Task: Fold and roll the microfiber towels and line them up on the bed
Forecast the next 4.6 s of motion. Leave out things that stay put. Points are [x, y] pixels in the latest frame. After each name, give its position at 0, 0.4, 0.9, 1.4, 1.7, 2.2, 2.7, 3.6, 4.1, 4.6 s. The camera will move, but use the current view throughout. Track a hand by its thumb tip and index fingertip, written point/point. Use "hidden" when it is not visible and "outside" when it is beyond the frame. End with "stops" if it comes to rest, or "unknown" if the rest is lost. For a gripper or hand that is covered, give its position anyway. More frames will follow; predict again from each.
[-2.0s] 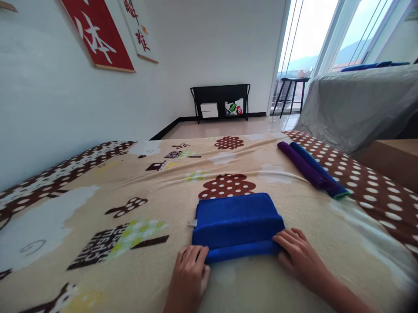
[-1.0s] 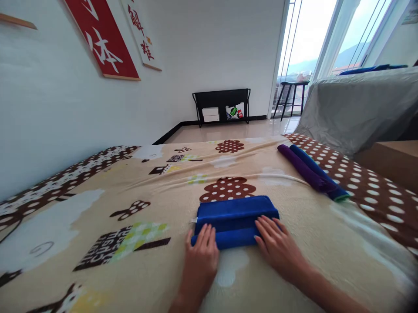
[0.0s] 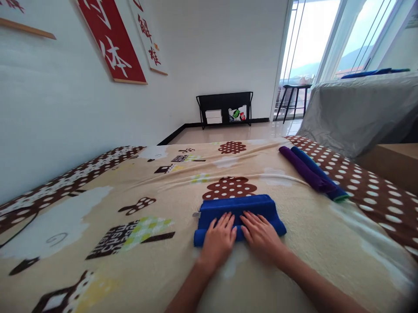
blue microfiber towel: [238, 220] [238, 221] [238, 219] [237, 218] [237, 214] [237, 222] [238, 222] [235, 215] [236, 210] [237, 204]
left hand: [232, 231]/[233, 218] [232, 229]/[237, 217] [231, 224]/[234, 211] [205, 253]/[215, 236] [209, 236]/[214, 231] [230, 233]/[229, 218] [218, 222]/[216, 209] [209, 216]/[215, 212] [223, 220]/[221, 202] [225, 209]/[229, 203]
right hand: [247, 228]/[243, 218] [242, 226]/[237, 218] [242, 220]/[239, 212] [275, 240]/[265, 230] [273, 227]/[268, 226] [254, 227]/[251, 214] [257, 216]/[256, 204] [258, 214]/[252, 207] [253, 218]/[250, 197] [248, 207]/[243, 201]

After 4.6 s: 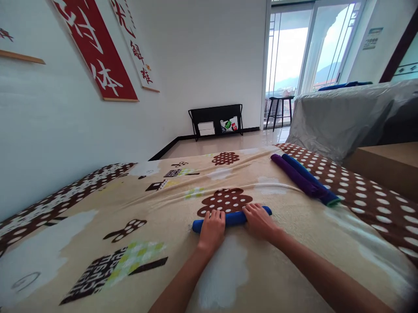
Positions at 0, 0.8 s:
left hand: [221, 225]/[225, 217] [216, 225]/[218, 212]
right hand: [245, 220]/[239, 214] [249, 218]/[243, 204]

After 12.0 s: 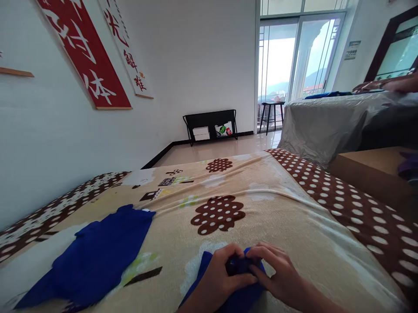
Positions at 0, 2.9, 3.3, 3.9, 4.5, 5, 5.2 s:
blue microfiber towel: [232, 285] [215, 217] [222, 228] [234, 249] [231, 231] [231, 234] [231, 236]
right hand: [253, 266]/[248, 261] [300, 194]/[301, 198] unknown

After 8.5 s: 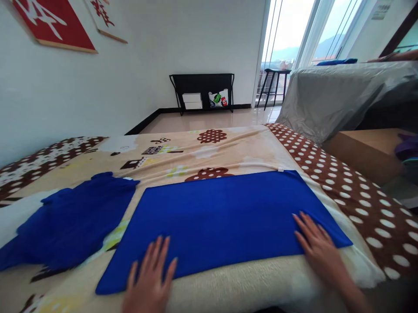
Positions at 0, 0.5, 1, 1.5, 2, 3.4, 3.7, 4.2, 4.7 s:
left hand: [176, 266]/[171, 240] [221, 203]/[223, 187] [187, 193]/[186, 183] [162, 196]/[157, 186] [135, 278]/[136, 250] [160, 193]/[153, 187] [152, 241]/[154, 221] [205, 218]/[209, 200] [231, 186]/[230, 178]
right hand: [296, 239]/[292, 218] [233, 199]/[229, 188] [263, 183]/[259, 174] [285, 180]/[285, 170] [331, 244]/[324, 223] [286, 179]/[287, 171] [305, 212]/[302, 197] [270, 256]/[263, 237] [241, 289]/[224, 276]

